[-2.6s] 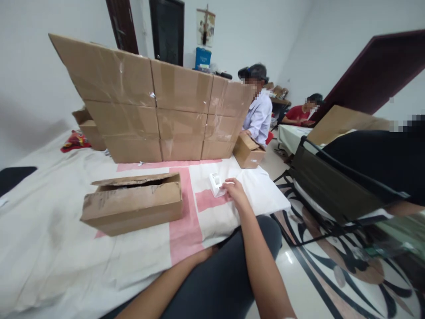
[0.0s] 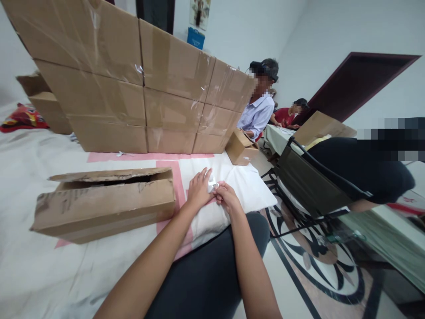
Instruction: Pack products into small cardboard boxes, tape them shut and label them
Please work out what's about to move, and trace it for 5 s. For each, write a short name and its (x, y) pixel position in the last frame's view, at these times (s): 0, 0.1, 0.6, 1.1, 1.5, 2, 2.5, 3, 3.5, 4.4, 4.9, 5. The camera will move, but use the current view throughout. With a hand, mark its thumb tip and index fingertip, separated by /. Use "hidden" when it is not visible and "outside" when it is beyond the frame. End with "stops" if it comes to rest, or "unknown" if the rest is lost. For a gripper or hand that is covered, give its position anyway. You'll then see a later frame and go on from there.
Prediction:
right hand: (214, 188)/(219, 187) (214, 188)/(218, 186) (214, 189)/(218, 185) (214, 189)/(218, 185) (215, 190)/(219, 185) (214, 190)/(219, 186) (214, 190)/(219, 186) (214, 191)/(220, 186) (215, 191)/(220, 185) (222, 182)/(223, 178) (223, 180)/(223, 172) (223, 180)/(223, 172)

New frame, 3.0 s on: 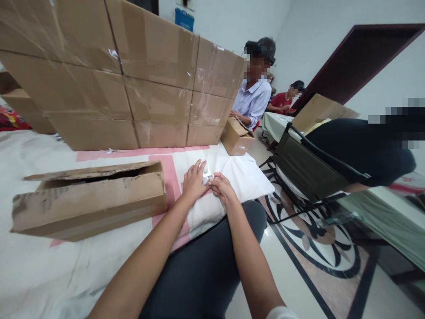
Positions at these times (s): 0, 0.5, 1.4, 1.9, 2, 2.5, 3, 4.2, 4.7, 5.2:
worn brown cardboard box with printing: (93, 200) (93, 200) (93, 200) (93, 200) (93, 200) (93, 200) (115, 203) (105, 203) stops
left hand: (210, 182)/(205, 162) (209, 182)/(204, 161) (208, 177)/(204, 161) (214, 175)/(212, 175) (213, 175)/(212, 175) (200, 206)/(201, 205) (110, 178)/(115, 186) (157, 174)/(152, 175) (157, 174)/(154, 171) (155, 171)/(150, 161)
right hand: (209, 182)/(215, 177) (209, 183)/(215, 177) (216, 173)/(218, 169) (217, 171)/(217, 163) (217, 171)/(217, 163) (210, 172)/(210, 163) (154, 179)/(142, 173) (161, 178)/(151, 177) (164, 178)/(154, 177) (164, 179)/(161, 178)

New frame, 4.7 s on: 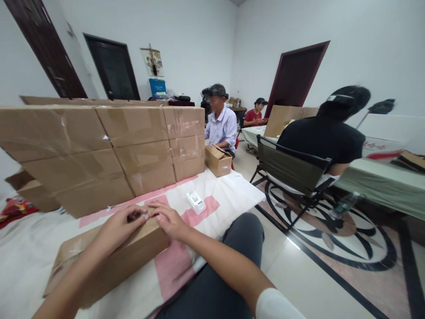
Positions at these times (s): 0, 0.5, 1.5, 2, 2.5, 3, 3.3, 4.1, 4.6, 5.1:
worn brown cardboard box with printing: (110, 253) (111, 253) (110, 255) (107, 258) (107, 256) (110, 256) (110, 256) (114, 250) (84, 264) (3, 289)
left hand: (149, 215)/(148, 214) (147, 213)/(144, 206) (144, 211)/(143, 200) unknown
right hand: (155, 217)/(147, 219) (156, 217)/(153, 218) (155, 218)/(154, 218) (155, 218)/(153, 218) (155, 218)/(153, 218) (155, 218)/(153, 218) (155, 218)/(152, 218) (154, 250)/(156, 205) (182, 206)/(181, 204) (144, 223)/(144, 205)

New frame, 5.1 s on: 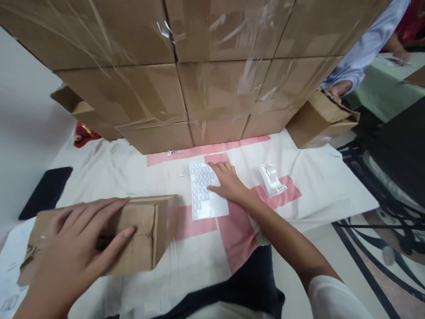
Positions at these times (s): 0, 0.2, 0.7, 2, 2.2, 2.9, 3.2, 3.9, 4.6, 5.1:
worn brown cardboard box with printing: (103, 237) (121, 204) (148, 167) (148, 167) (148, 167) (148, 167) (156, 167) (165, 164) stops
white sheet of labels: (207, 190) (212, 186) (220, 177) (224, 178) (225, 180) (227, 159) (229, 164) stops
left hand: (125, 223)/(128, 204) (148, 190)/(148, 179) (202, 140)/(203, 134) (225, 160)/(227, 160) (223, 158)/(227, 161) (226, 160)/(230, 154) (197, 147)/(191, 150) (213, 165)/(206, 166) stops
right hand: (208, 186)/(207, 164) (217, 173)/(216, 157) (226, 162)/(226, 157) (232, 165)/(231, 159) (232, 165)/(232, 158) (232, 165)/(230, 163) (223, 172)/(220, 174) (203, 188)/(204, 189) stops

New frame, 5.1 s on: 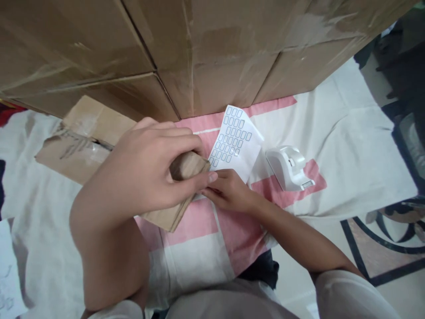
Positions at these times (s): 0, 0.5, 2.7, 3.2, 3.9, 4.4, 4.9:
worn brown cardboard box with printing: (123, 162) (123, 164) (408, 49) (385, 53) stops
brown cardboard box with torn flaps: hidden hidden hidden outside outside outside (101, 265)
red snack packet: (7, 115) (7, 115) (7, 115) (7, 115) outside outside (158, 283)
left hand: (213, 172)/(202, 163) (213, 172)/(202, 163) (151, 122)/(152, 120) outside outside outside (126, 289)/(111, 288)
right hand: (198, 191)/(201, 194) (199, 191)/(207, 191) (359, 86)/outside (334, 77)/outside outside outside (196, 302)/(191, 296)

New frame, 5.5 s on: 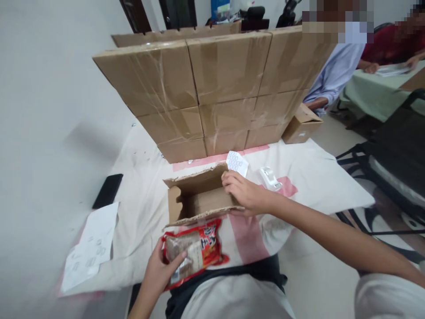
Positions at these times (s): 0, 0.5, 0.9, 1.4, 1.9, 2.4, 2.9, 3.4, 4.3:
brown cardboard box with torn flaps: (203, 197) (206, 211) (207, 203) (200, 204) (202, 205) (198, 197) (206, 189) stops
red snack packet: (193, 251) (167, 201) (216, 197) (207, 191) stops
left hand: (184, 253)/(173, 238) (171, 206)/(148, 201) (196, 212)/(196, 214) (188, 219)/(177, 221) (193, 213)/(202, 190) (197, 214)/(202, 192) (291, 210)/(286, 188) (278, 191)/(264, 167) (276, 188)/(263, 168)
right hand: (227, 212)/(225, 200) (228, 218)/(246, 209) (235, 204)/(250, 198) (229, 220)/(228, 201) (228, 202)/(235, 180) (269, 194)/(268, 186) (283, 179)/(276, 182) (275, 178)/(272, 184) (277, 182)/(281, 194)

